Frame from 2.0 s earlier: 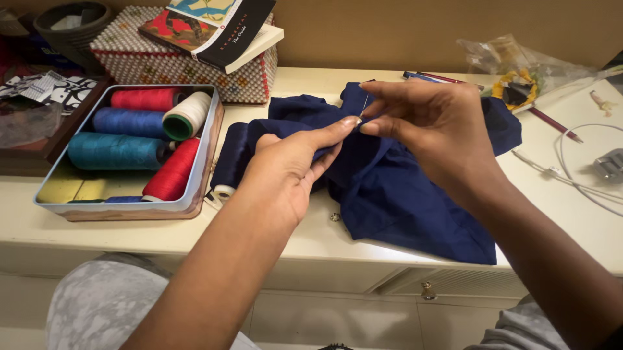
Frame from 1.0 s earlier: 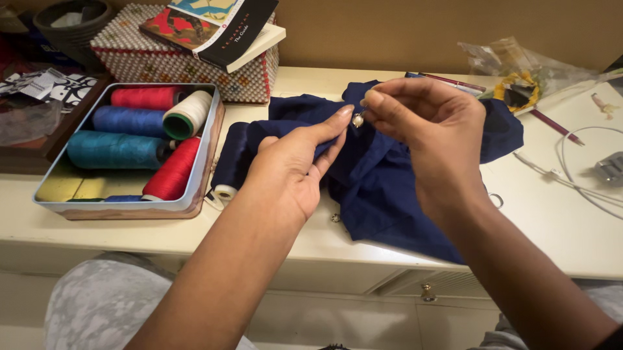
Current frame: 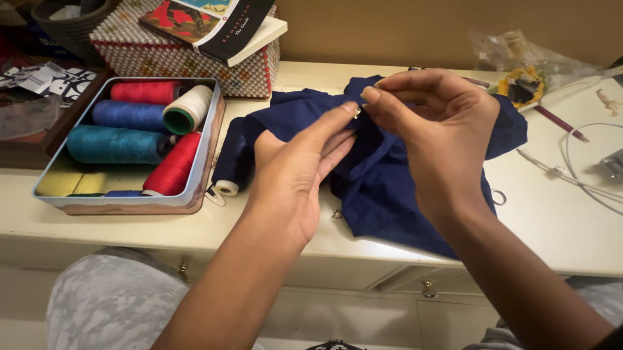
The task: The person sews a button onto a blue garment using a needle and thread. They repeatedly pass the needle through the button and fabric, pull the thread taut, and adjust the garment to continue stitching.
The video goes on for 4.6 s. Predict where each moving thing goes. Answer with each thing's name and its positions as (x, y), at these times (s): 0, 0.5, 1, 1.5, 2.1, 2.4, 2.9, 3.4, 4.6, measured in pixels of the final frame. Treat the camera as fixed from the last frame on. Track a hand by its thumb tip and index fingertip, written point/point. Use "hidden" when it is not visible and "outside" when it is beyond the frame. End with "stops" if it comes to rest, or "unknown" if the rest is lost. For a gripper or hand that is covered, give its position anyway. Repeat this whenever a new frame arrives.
navy blue garment: (389, 167) (386, 168) (382, 168) (378, 168) (377, 167) (371, 167) (369, 168) (376, 167) (395, 148)
small pearl and gold button: (356, 112) (350, 106) (345, 104) (338, 111) (334, 112) (339, 112) (348, 107) (339, 111) (334, 116)
left hand: (346, 110)/(347, 114) (343, 113)/(332, 115) (338, 110)/(302, 125) (330, 113)/(321, 111) (328, 110)/(322, 113) (331, 111)/(327, 112) (333, 109)/(333, 106) (329, 108)/(318, 107) (318, 120)/(317, 123)
right hand: (373, 92)/(385, 84) (370, 86)/(369, 81) (361, 91)/(374, 75) (354, 90)/(364, 82) (365, 80)/(351, 91) (357, 82)/(357, 90) (355, 90)/(356, 92) (343, 99)/(343, 95) (333, 136)/(322, 140)

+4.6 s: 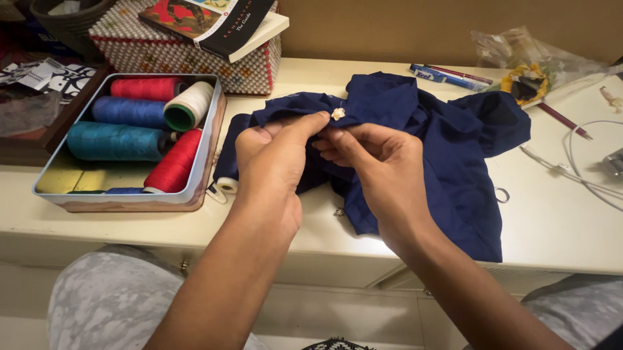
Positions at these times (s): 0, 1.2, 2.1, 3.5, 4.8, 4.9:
navy blue garment: (399, 146) (399, 155) (398, 158) (390, 157) (388, 166) (388, 166)
small pearl and gold button: (338, 114) (331, 100) (314, 92) hidden (276, 79) (277, 79)
threaded sewing needle: hidden (327, 165) (318, 281) hidden hidden hidden
left hand: (322, 117)/(320, 120) (321, 108)/(318, 111) (302, 97)/(311, 100) (276, 94)/(283, 94) (269, 87)/(276, 90) (268, 86)/(276, 87)
right hand: (337, 134)/(325, 138) (327, 183)/(318, 186) (319, 286)/(320, 293) (413, 170)/(417, 178) (459, 134)/(454, 142) (458, 162)/(456, 170)

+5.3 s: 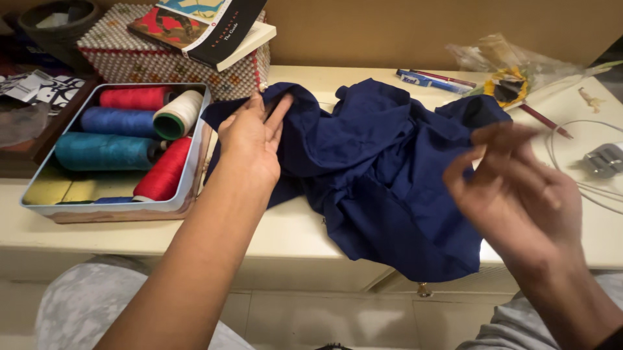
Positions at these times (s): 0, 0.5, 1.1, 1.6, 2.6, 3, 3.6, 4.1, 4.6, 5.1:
navy blue garment: (375, 168) (373, 167) (368, 170) (362, 174) (373, 166) (382, 165) stops
small pearl and gold button: (262, 87) (260, 82) (243, 83) (220, 109) (259, 76) (290, 51) (286, 56) hidden hidden hidden
left hand: (256, 95)/(261, 97) (253, 89)/(259, 90) (237, 91)/(245, 90) (216, 111)/(214, 94) (249, 31)/(204, 36) (289, 66)/(298, 25) (278, 53)/(279, 63) (270, 71)/(281, 15) (285, 84)/(288, 73) (300, 77)/(296, 72)
right hand: (500, 140)/(489, 150) (435, 146)/(444, 152) (541, 162)/(542, 173) (529, 165)/(540, 179) (586, 177)/(584, 184) (604, 186)/(608, 193) (607, 202)/(600, 208) (612, 207)/(599, 205) (604, 183)/(594, 183) (454, 213)/(449, 209)

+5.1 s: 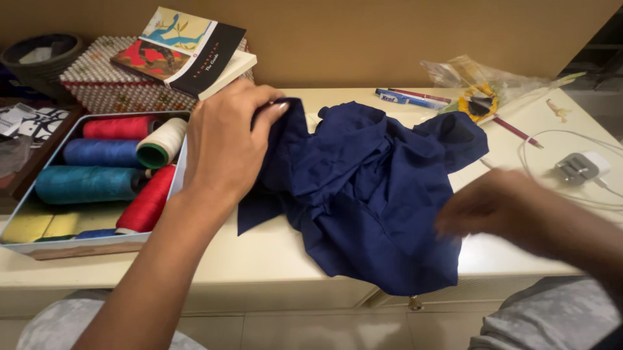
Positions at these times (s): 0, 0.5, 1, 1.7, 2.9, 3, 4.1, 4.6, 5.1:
navy blue garment: (362, 185) (358, 188) (358, 194) (360, 189) (367, 190) (368, 191) (365, 187) (383, 190) (377, 193)
left hand: (280, 103)/(277, 98) (283, 101)/(270, 96) (283, 107)/(275, 97) (273, 103)/(264, 97) (287, 110)/(279, 101) (294, 113)/(284, 105) (316, 110)/(304, 118) (361, 124)/(356, 131) (341, 114)/(333, 119)
right hand: (440, 227)/(435, 222) (451, 171)/(453, 170) (370, 122)/(349, 104) (394, 107)/(384, 103) (304, 139)/(312, 121) (311, 134)/(323, 105) (406, 205)/(402, 207) (483, 180)/(477, 179) (477, 248)/(457, 231)

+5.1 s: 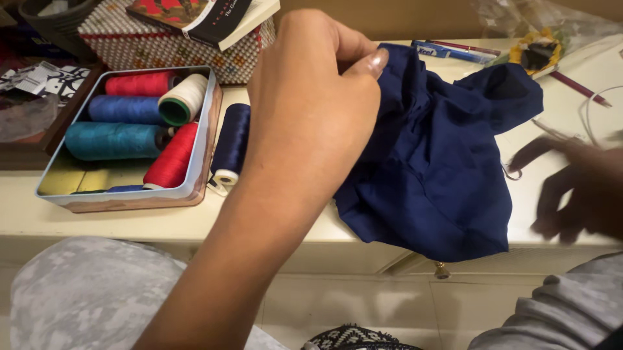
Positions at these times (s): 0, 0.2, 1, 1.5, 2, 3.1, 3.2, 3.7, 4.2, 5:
navy blue garment: (414, 151) (412, 152) (415, 157) (411, 159) (407, 158) (408, 155) (409, 154) (412, 155) (403, 160) (399, 162)
threaded sewing needle: hidden hidden hidden (381, 91) (388, 73) (384, 79) (385, 78) (386, 84) (392, 93) (389, 102)
left hand: (377, 56)/(366, 65) (376, 43)/(357, 51) (380, 72)/(373, 69) (371, 79)/(359, 85) (363, 64)/(355, 71) (365, 59)/(362, 67) (367, 58)/(364, 64) (369, 64)/(367, 67) (366, 84)/(379, 84) (358, 89)/(366, 83)
right hand: (516, 219)/(493, 200) (518, 181)/(506, 161) (429, 101)/(413, 98) (402, 108)/(419, 78) (412, 94)/(427, 58) (400, 101)/(428, 35) (405, 99)/(431, 38) (409, 104)/(428, 42) (402, 113)/(402, 54) (399, 127)/(403, 68)

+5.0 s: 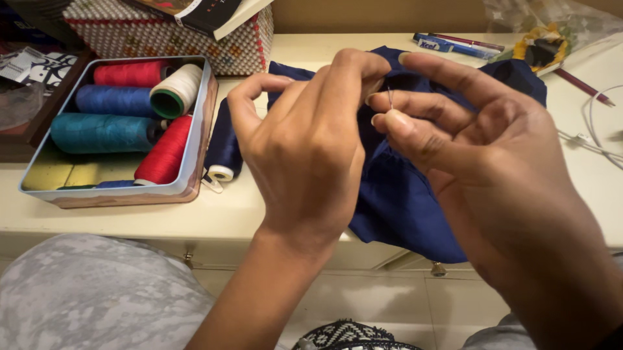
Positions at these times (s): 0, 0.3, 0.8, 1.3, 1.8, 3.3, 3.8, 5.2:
small pearl and gold button: hidden hidden hidden hidden (388, 50) (387, 46) (399, 46) (405, 55)
threaded sewing needle: (390, 98) (398, 98) (398, 99) (388, 95) (380, 91) hidden (400, 84) (408, 85)
left hand: (358, 84)/(367, 77) (352, 82)/(370, 79) (356, 76)/(375, 72) (368, 61)/(376, 61) (364, 57)/(372, 45) (381, 79)/(379, 72) (384, 80)/(382, 72) (392, 61)/(394, 59)
right hand: (401, 125)/(406, 63) (404, 112)/(435, 42) (406, 106)/(422, 62) (409, 111)/(417, 71) (399, 118)/(407, 77) (393, 96)/(396, 85) (406, 97)/(402, 87) (419, 101)/(418, 87)

